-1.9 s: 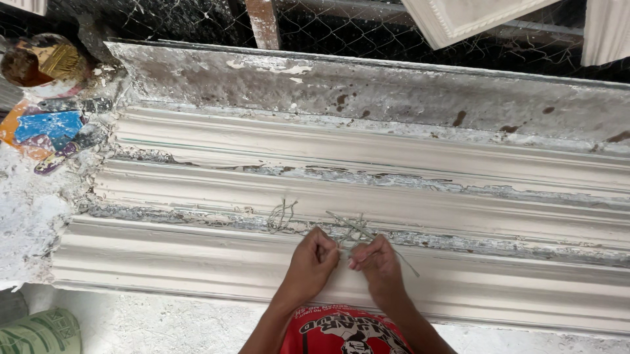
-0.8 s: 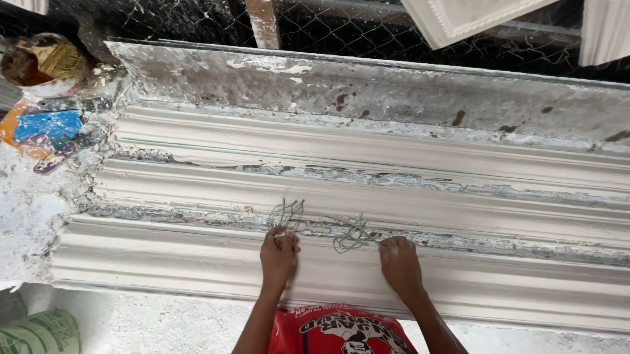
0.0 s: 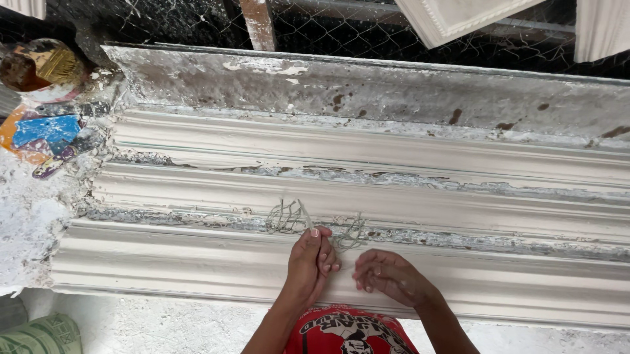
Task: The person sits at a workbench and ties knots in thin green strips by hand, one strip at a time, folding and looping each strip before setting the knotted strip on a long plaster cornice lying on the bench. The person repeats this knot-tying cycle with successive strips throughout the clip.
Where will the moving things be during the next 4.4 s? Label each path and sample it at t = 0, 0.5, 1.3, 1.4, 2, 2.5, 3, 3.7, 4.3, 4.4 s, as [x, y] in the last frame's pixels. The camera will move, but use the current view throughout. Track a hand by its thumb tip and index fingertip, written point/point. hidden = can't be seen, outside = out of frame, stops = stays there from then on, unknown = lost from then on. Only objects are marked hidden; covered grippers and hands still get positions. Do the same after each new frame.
thin green strip: [315, 232] [337, 240] [355, 249] [355, 249] [347, 261] [347, 257] [375, 225] [372, 227] [374, 270] [372, 270]
left hand: [314, 230]/[329, 236] [337, 240]/[350, 253] [346, 250]/[343, 235] [349, 251]/[347, 233] [335, 269]/[348, 260] [323, 257]/[333, 243] [349, 244]/[355, 246] [359, 258]/[355, 250] [365, 289]/[368, 293] [367, 288]/[369, 286]
right hand: [373, 266]/[362, 269] [386, 231]/[370, 237] [363, 239]/[352, 243] [357, 246]/[347, 249] [351, 263]/[346, 268] [371, 243]/[359, 237] [356, 242]/[346, 233] [367, 242]/[359, 245] [368, 290]/[361, 289] [368, 283]/[362, 283]

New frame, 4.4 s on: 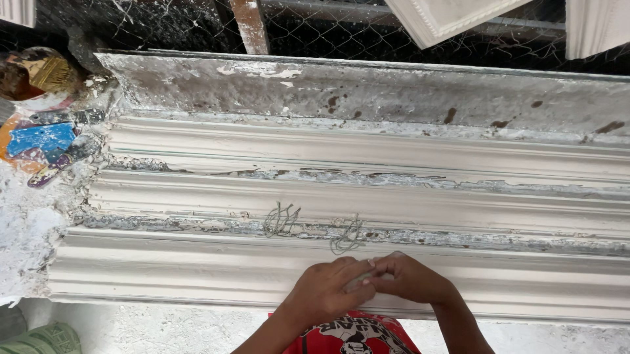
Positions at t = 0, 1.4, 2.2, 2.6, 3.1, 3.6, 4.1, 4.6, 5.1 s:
thin green strip: [370, 271] [379, 255] [390, 260] [399, 243] [402, 248] [402, 245] [391, 248] [401, 249] [399, 248]
left hand: [365, 289]/[366, 287] [372, 262]/[379, 252] [388, 260]/[392, 260] [396, 245]/[398, 248] [403, 253]/[399, 254] [406, 251]/[400, 240] [383, 241]/[384, 252] [390, 266]/[393, 272] [390, 264]/[408, 266]
right hand: [367, 284]/[361, 284] [381, 258]/[381, 251] [390, 268]/[390, 253] [399, 248]/[404, 242] [408, 248]/[410, 242] [418, 241]/[418, 237] [403, 248]/[399, 257] [409, 255]/[395, 245] [420, 234]/[411, 237]

